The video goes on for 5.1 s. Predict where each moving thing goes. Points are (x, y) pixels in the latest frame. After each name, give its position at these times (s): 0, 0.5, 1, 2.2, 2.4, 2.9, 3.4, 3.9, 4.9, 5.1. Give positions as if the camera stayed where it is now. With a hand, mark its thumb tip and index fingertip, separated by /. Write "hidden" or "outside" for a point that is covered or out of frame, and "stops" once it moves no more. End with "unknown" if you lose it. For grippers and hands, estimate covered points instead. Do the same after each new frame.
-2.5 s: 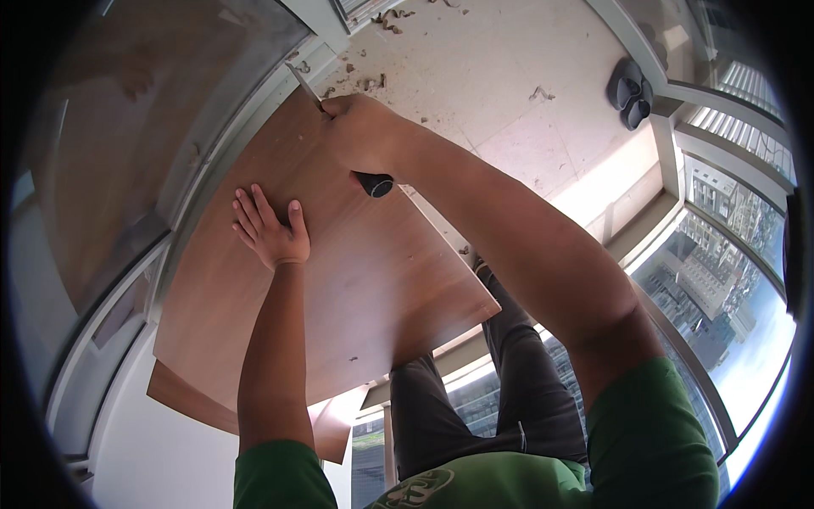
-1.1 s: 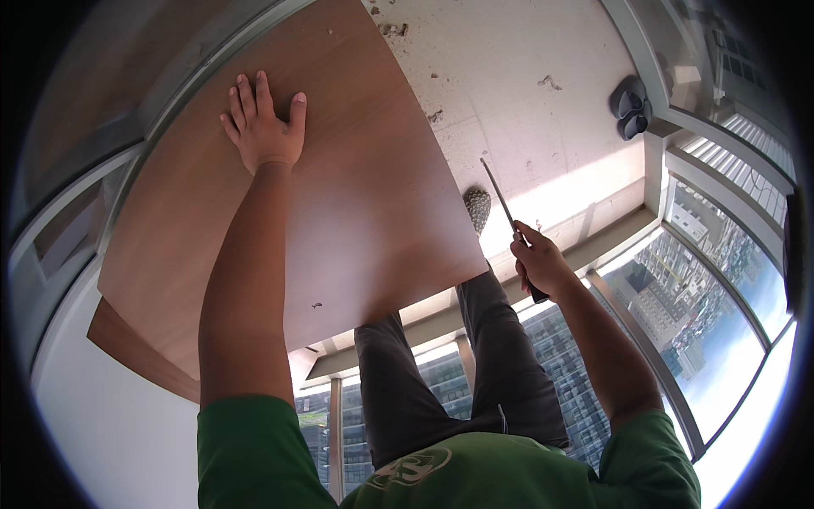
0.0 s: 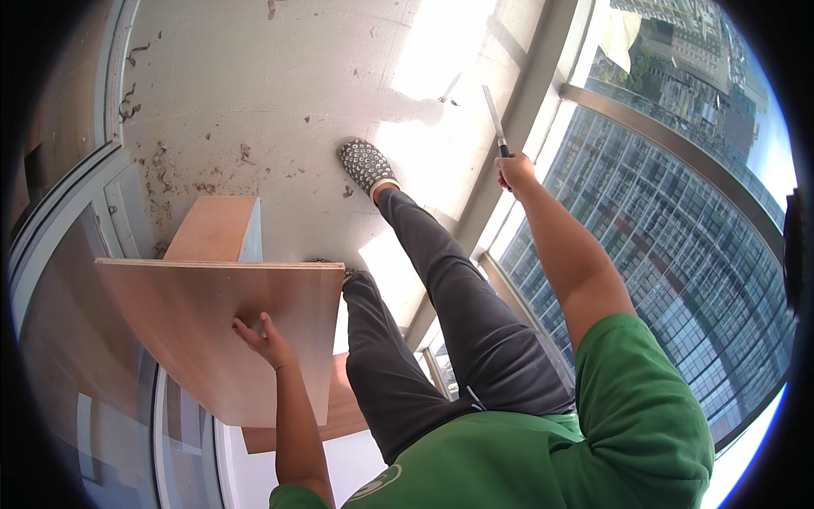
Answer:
large brown wooden board: (235, 333) (235, 333) (235, 333) (235, 333) (235, 333) (261, 348) (260, 352) (230, 378) (166, 432) (182, 426)
long metal file with black handle: (500, 137) (555, 147) (544, 126) (536, 145) stops
left hand: (260, 314)/(234, 320) (253, 315)/(229, 321) (248, 325)/(226, 331) (333, 384)/(345, 386) (339, 387)/(353, 374) (330, 382)/(333, 359) (330, 381)/(329, 357) (328, 394)/(320, 368) (263, 388)/(237, 363) (260, 397)/(242, 367)
right hand: (496, 159)/(500, 164) (542, 167)/(546, 171) (535, 141)/(543, 145) (160, 347)/(162, 337) (162, 372)/(154, 354) (167, 357)/(147, 334) (169, 390)/(147, 358) (176, 491)/(154, 482) outside outside

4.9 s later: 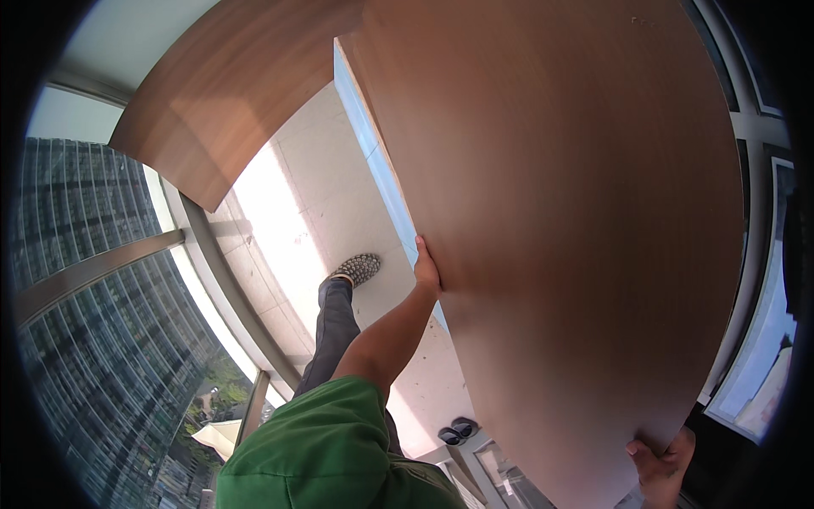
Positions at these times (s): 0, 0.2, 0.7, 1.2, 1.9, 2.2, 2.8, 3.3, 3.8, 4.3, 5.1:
large brown wooden board: (560, 242) (540, 228) (485, 186) (587, 359) (603, 328) (568, 320) (564, 312) (561, 312) (564, 312) (563, 305) (561, 295)
left hand: (416, 235)/(441, 241) (418, 213)/(432, 226) (500, 269)/(542, 157) (559, 214)/(574, 146) (610, 309)/(640, 330) (602, 343)/(606, 325) (583, 326)/(602, 343) (581, 333)/(603, 338) (603, 335)/(619, 333) (605, 338)/(618, 330) (570, 348)/(571, 343)
right hand: (633, 441)/(645, 440) (625, 409)/(634, 413) (578, 375)/(593, 371) (585, 461)/(606, 454) (589, 391)/(621, 379) stops

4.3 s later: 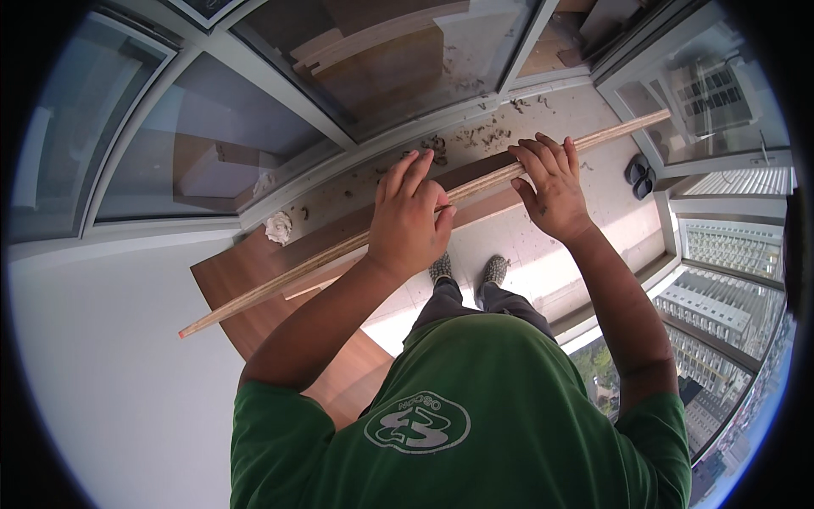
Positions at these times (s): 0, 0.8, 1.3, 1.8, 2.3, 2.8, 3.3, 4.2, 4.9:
large brown wooden board: (444, 197) (435, 200) (425, 199) (415, 197) (416, 194) (418, 187) (419, 191) (422, 196) (378, 224)
left hand: (448, 208)/(438, 205) (446, 252)/(441, 252) (383, 222)/(389, 201) (383, 214)/(387, 202) (363, 173)/(367, 170) (377, 203)/(381, 195) (375, 201)/(376, 196) (425, 254)/(435, 214) (360, 269)/(331, 229)

